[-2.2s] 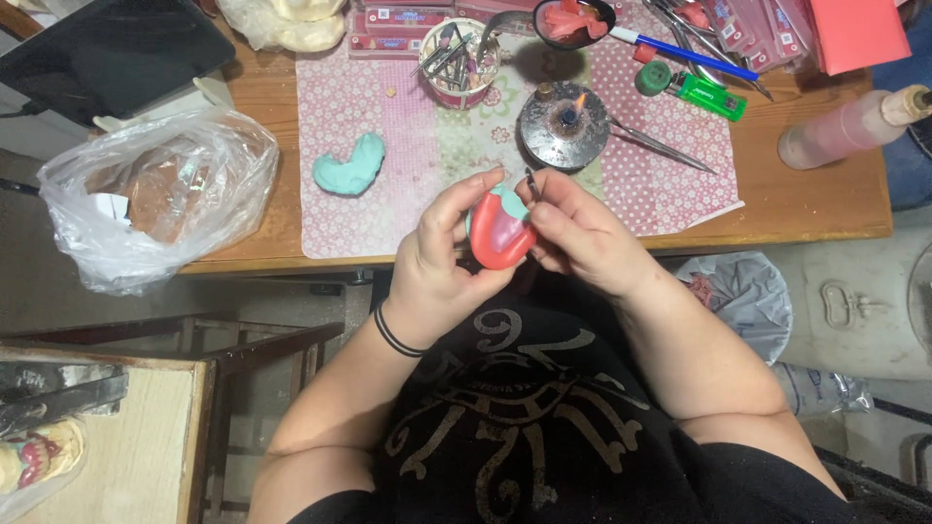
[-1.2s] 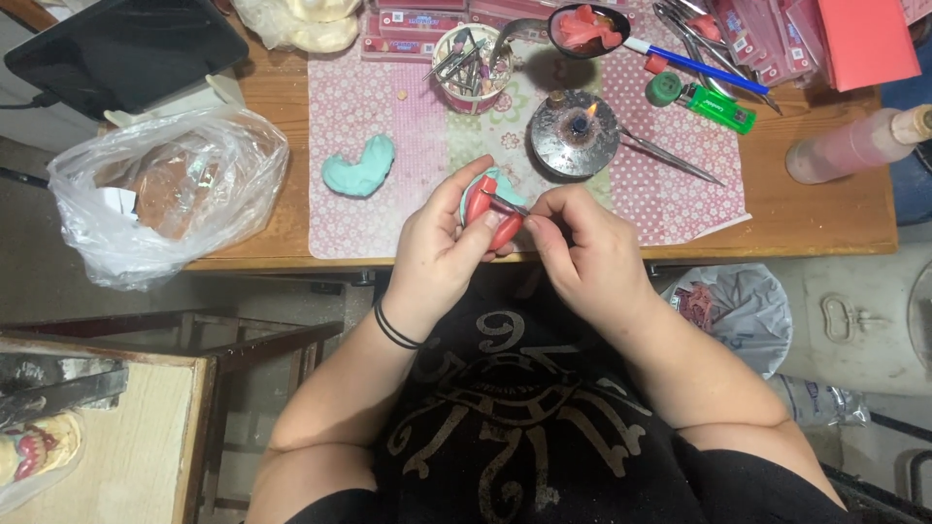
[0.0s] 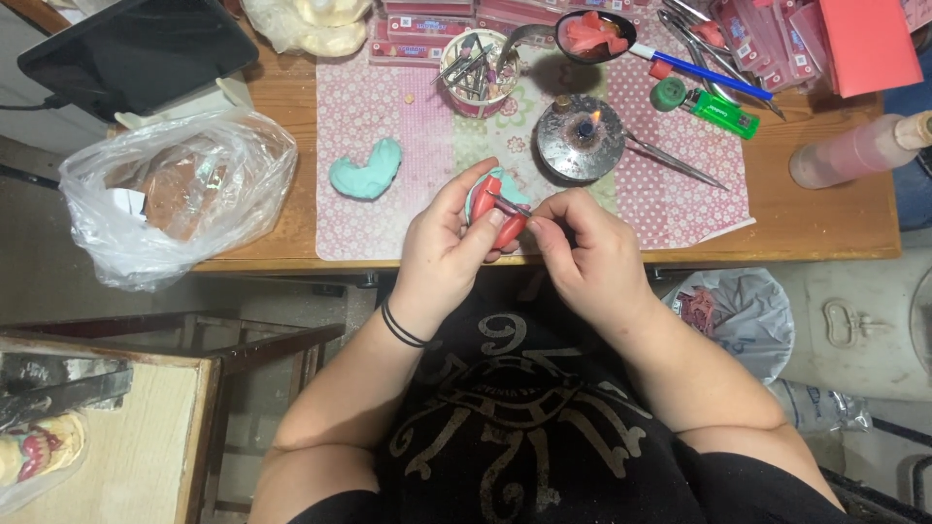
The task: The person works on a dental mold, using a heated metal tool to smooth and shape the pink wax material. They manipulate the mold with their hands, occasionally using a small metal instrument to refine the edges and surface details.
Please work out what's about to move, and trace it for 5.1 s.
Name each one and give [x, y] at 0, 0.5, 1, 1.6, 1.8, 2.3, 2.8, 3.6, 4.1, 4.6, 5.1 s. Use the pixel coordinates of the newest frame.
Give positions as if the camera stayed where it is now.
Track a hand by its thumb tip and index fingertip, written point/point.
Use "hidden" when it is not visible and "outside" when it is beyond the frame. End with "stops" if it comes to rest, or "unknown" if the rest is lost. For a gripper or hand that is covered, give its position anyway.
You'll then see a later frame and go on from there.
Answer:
teal dental cast with pink wax rim: [497, 208] [497, 208] [495, 208] [497, 212] [498, 214] [504, 237] [497, 214] [497, 208] [489, 189] [492, 205] [486, 206]
metal wax knife: [515, 210] [516, 208] [514, 204] [519, 201] [541, 174] [544, 167] [738, 66] outside [691, 69] [586, 169] [575, 175]
left hand: [498, 212]/[493, 156] [501, 215]/[493, 158] [501, 215]/[490, 158] [503, 215]/[496, 158] [498, 216]/[500, 162] [500, 234]/[519, 193] [489, 219]/[499, 169] [488, 215]/[495, 164] [491, 248]/[474, 138] [529, 238]/[468, 177] [500, 243]/[520, 164]
right hand: [534, 219]/[537, 222] [534, 217]/[537, 221] [531, 213]/[534, 217] [541, 201]/[537, 209] [547, 196]/[545, 185] [537, 187]/[524, 174] [704, 95]/[709, 118] outside/[775, 22] outside/[813, 6] [522, 224]/[577, 222] [522, 209]/[572, 210]

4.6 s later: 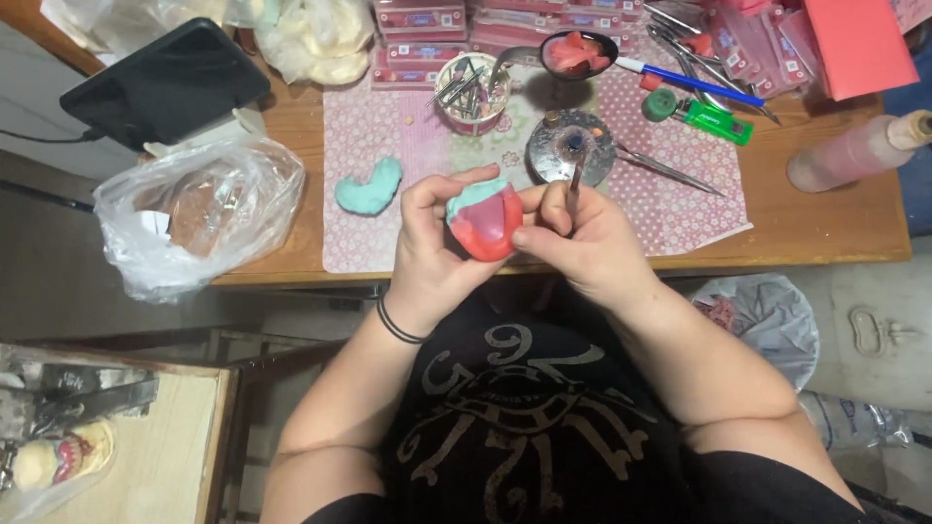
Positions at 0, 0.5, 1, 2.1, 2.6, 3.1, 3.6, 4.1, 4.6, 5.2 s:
teal dental cast with pink wax rim: [485, 218] [481, 220] [482, 194] [486, 196] [486, 196] [487, 197] stops
metal wax knife: [574, 182] [565, 188] [526, 193] [519, 189] [520, 191] [521, 199] [523, 203] [525, 208] [526, 218] [525, 221]
left hand: [522, 249]/[461, 193] [495, 254]/[511, 179] [487, 222]/[494, 156] [485, 221]/[493, 159] stops
right hand: [515, 235]/[568, 232] [516, 222]/[564, 221] [544, 209]/[539, 198] [541, 203]/[541, 208] [541, 205]/[545, 213] [547, 212]/[553, 218] [551, 217]/[547, 210] [551, 221]/[545, 215] [552, 226]/[540, 219] [552, 233]/[538, 226]

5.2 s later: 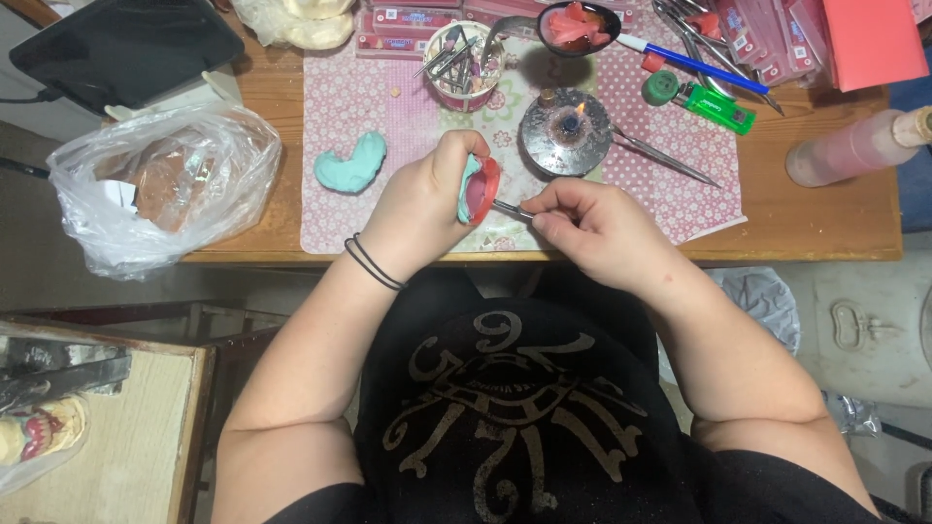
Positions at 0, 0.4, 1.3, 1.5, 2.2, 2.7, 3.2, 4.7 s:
teal dental cast with pink wax rim: [478, 189] [480, 189] [458, 163] [444, 154] [420, 156] [437, 166] stops
metal wax knife: [513, 211] [512, 215] [519, 197] [496, 200] [643, 65] outside [756, 1] [686, 115]
left hand: [475, 203]/[481, 150] [472, 202]/[478, 149] [470, 187]/[451, 122] [457, 182]/[433, 110] [461, 175]/[406, 106] [472, 191]/[429, 125] [476, 195]/[434, 129] [479, 194]/[439, 114]
right hand: [541, 224]/[526, 217] [541, 222]/[527, 215] [514, 231]/[529, 187] [494, 222]/[496, 180] [607, 184]/[601, 167] outside/[753, 5] [727, 36]/[787, 38] [636, 132]/[663, 161]

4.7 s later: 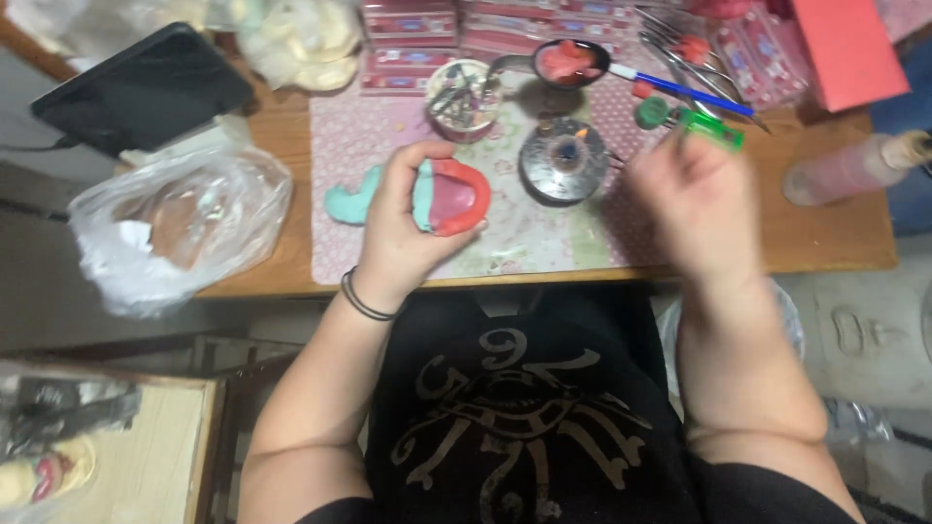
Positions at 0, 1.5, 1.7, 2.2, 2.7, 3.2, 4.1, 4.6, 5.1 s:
teal dental cast with pink wax rim: [450, 196] [469, 209] [468, 210] [471, 217] [473, 221] [474, 224] [472, 219] [473, 213] [485, 214]
metal wax knife: [680, 141] [522, 189] [513, 182] [494, 189] [499, 195] [502, 203] [503, 218] [506, 219] [515, 213]
left hand: [486, 222]/[446, 149] [491, 261]/[472, 156] [498, 260]/[476, 161] [494, 262]/[488, 172] [494, 265]/[491, 180] [499, 271]/[493, 187] [498, 270]/[486, 183] [497, 275]/[483, 168] [489, 266]/[484, 177]
right hand: [634, 158]/[661, 184] [536, 201]/[525, 195] [515, 216]/[515, 195] [484, 259]/[516, 212] [485, 262]/[530, 221] [482, 260]/[539, 232] [486, 242]/[538, 243] [489, 235]/[544, 241] [500, 245]/[552, 235]

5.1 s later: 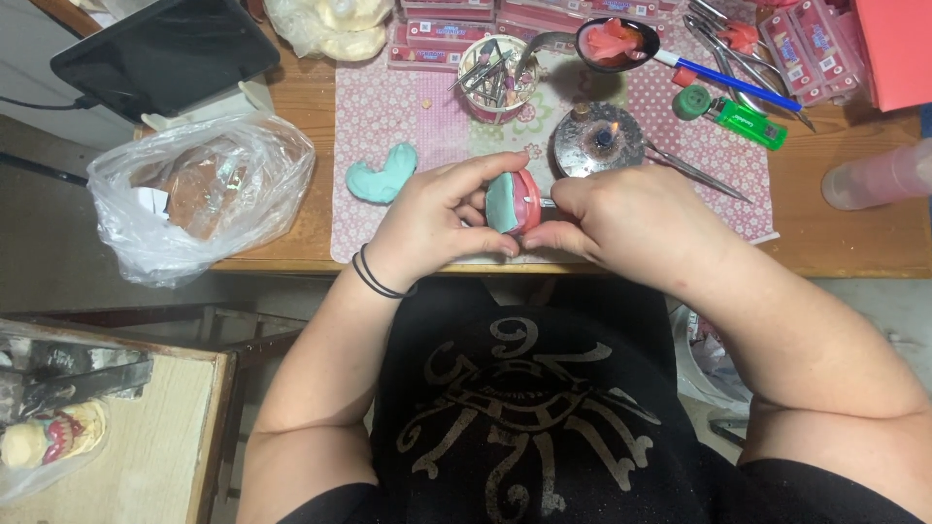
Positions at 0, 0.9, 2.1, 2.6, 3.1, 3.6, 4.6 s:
teal dental cast with pink wax rim: [513, 202] [505, 189] [514, 187] [510, 179] [508, 175] [502, 170] [487, 158]
metal wax knife: [545, 202] [539, 202] [547, 195] [543, 189] [538, 189] [529, 186] [514, 187]
left hand: [513, 256]/[514, 163] [516, 241]/[508, 147] [509, 222]/[507, 146] [505, 212]/[503, 146] [502, 203]/[499, 144] [492, 189]/[492, 141] [474, 169]/[481, 135]
right hand: [527, 235]/[581, 227] [527, 217]/[574, 217] [535, 211]/[584, 209] [527, 210]/[578, 202] [516, 212]/[573, 201] [509, 205]/[564, 196] [499, 198]/[544, 202]

